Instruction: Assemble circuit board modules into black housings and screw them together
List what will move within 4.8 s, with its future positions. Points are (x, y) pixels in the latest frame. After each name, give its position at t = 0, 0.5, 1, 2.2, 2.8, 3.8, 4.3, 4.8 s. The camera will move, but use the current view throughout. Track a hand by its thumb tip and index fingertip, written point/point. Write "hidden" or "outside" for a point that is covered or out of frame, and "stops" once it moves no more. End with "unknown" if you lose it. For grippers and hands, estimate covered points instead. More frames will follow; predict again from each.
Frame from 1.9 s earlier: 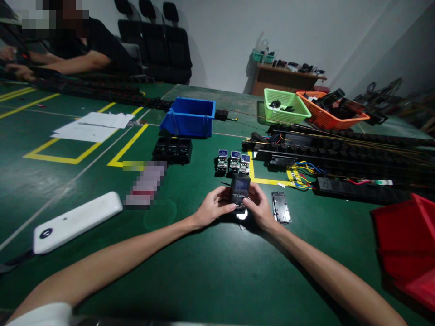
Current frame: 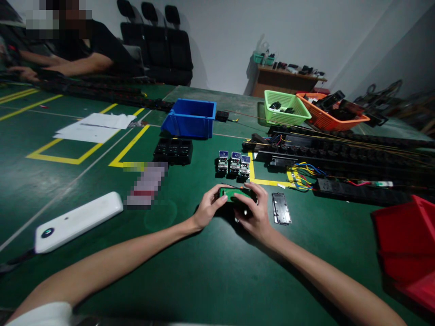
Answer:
black housing with green circuit board: (236, 197) (233, 198) (236, 198) (235, 193) (232, 192) (218, 200) (217, 199) (219, 196)
black housing cover plate: (242, 217) (242, 217) (242, 217) (242, 217) (242, 217) (238, 213) (240, 213) (244, 208)
left hand: (228, 196)/(232, 188) (226, 197)/(227, 179) (229, 196)/(231, 181) (231, 198)/(231, 188) (223, 187)/(227, 183) (218, 199)/(221, 187) (217, 199)/(220, 186) (215, 197)/(218, 185)
right hand: (238, 209)/(235, 195) (242, 198)/(242, 188) (247, 195)/(244, 188) (248, 195)/(249, 194) (250, 198)/(241, 194) (244, 223)/(244, 210) (248, 220)/(245, 211) (259, 210)/(248, 201)

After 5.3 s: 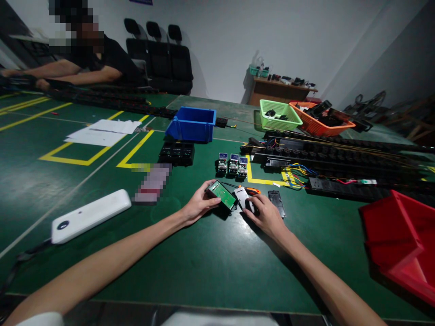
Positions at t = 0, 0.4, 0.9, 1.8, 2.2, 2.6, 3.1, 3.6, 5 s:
black housing with green circuit board: (222, 196) (226, 201) (224, 205) (223, 209) (223, 209) (223, 209) (224, 209) (227, 209) (228, 214)
black housing cover plate: (243, 198) (245, 196) (231, 204) (226, 206) (226, 206) (226, 206) (227, 207) (229, 207) (230, 207)
left hand: (221, 199)/(219, 182) (225, 208)/(220, 188) (229, 217)/(226, 197) (229, 218)/(230, 201) (230, 218)/(230, 201) (230, 218)/(231, 201) (230, 219)/(230, 201) (229, 217)/(229, 200) (235, 208)/(241, 194)
right hand: (246, 210)/(246, 201) (251, 207)/(249, 198) (243, 220)/(238, 208) (242, 219)/(234, 211) (242, 219)/(233, 211) (241, 220)/(233, 210) (241, 219)/(236, 211) (241, 217)/(240, 204) (243, 217)/(237, 206)

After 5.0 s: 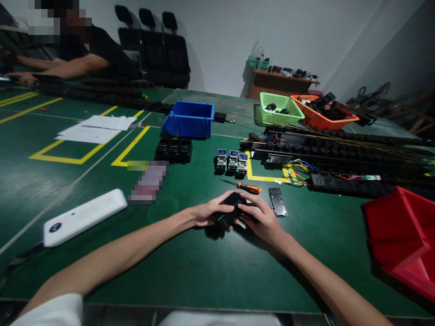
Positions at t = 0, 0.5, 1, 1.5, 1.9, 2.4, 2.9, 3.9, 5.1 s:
black housing with green circuit board: (228, 214) (222, 196) (217, 186) (215, 183) (216, 183) (216, 184) (216, 185) (218, 189) (221, 196)
black housing cover plate: (230, 207) (223, 190) (215, 181) (214, 178) (214, 179) (214, 180) (215, 180) (217, 184) (220, 191)
orange-handled screwdriver: (243, 187) (245, 188) (254, 185) (253, 190) (253, 190) (252, 191) (252, 192) (261, 196) (259, 200)
left hand: (234, 208)/(241, 193) (227, 197)/(228, 174) (221, 184)/(217, 164) (219, 182)/(214, 162) (220, 183)/(215, 162) (226, 190)/(216, 162) (225, 190)/(215, 162) (221, 183)/(223, 173) (231, 197)/(228, 179)
right hand: (243, 217)/(237, 206) (258, 195)/(255, 184) (269, 191)/(268, 186) (270, 194)/(269, 190) (268, 195)/(268, 190) (266, 197)/(267, 189) (265, 198)/(265, 193) (267, 200)/(267, 196) (265, 207)/(265, 202)

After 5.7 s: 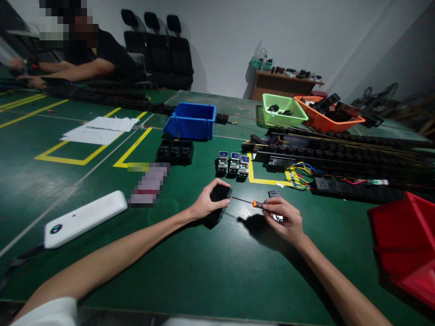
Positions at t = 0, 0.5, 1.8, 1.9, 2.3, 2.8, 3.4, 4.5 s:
right hand: (265, 214)/(262, 209) (262, 212)/(260, 208) (265, 206)/(262, 203) (264, 206)/(261, 203) (266, 210)/(268, 203) (264, 208)/(267, 207) (267, 206)/(270, 198) (269, 202)/(268, 197)

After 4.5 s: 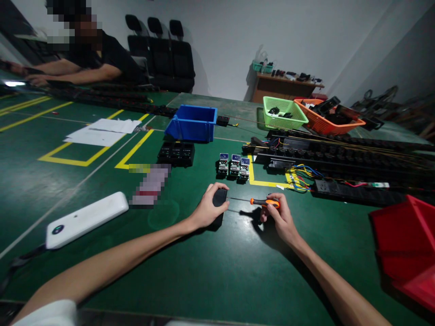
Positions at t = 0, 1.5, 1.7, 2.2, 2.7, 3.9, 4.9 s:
right hand: (269, 204)/(269, 200) (267, 207)/(267, 200) (266, 207)/(265, 204) (264, 207)/(263, 210) (266, 208)/(264, 204) stops

